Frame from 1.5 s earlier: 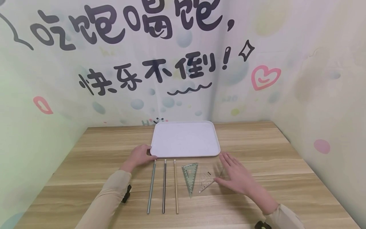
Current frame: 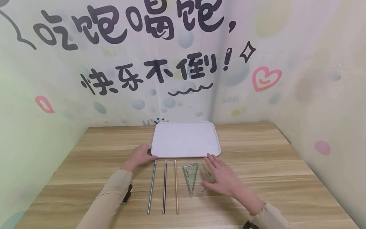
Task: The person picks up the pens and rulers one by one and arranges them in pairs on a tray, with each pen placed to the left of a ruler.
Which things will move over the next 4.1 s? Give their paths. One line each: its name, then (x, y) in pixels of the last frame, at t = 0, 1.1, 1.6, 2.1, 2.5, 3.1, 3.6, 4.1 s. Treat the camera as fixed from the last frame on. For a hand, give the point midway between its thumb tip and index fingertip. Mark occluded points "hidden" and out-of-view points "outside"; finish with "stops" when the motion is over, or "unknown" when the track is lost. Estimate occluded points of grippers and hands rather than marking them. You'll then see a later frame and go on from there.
right hand: (203, 169) (191, 171) (184, 174) (175, 179) (169, 183) (162, 187) (159, 189) (152, 201)

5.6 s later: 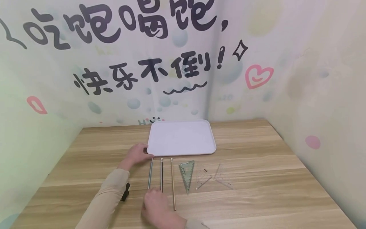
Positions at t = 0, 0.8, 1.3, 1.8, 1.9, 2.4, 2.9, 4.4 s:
right hand: (148, 204) (149, 205) (149, 204) (150, 203) (151, 203) (152, 203) (152, 202) (159, 198)

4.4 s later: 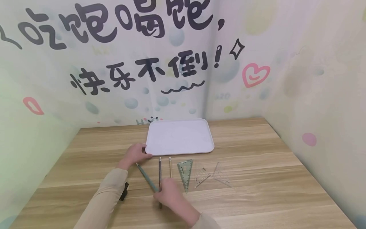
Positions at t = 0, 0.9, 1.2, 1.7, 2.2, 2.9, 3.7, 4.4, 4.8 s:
teal pencil: (150, 183) (158, 178) (165, 175) (169, 169) (165, 156) (162, 148) (160, 145) (160, 142) (159, 142)
right hand: (158, 197) (169, 191) (177, 188) (179, 182) (174, 172) (167, 163) (164, 160) (163, 157) (162, 156)

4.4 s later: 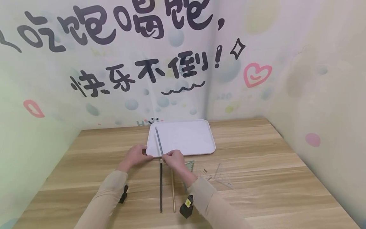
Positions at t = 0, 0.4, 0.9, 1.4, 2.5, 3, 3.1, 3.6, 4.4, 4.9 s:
right hand: (164, 159) (163, 157) (162, 157) (161, 154) (160, 152) (158, 152) stops

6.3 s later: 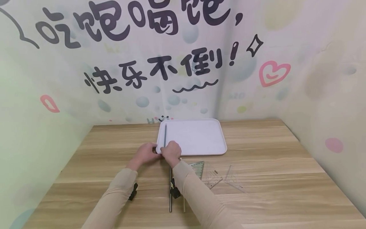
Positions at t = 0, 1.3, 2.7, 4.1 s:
right hand: (165, 149) (165, 150) (161, 141) (168, 142)

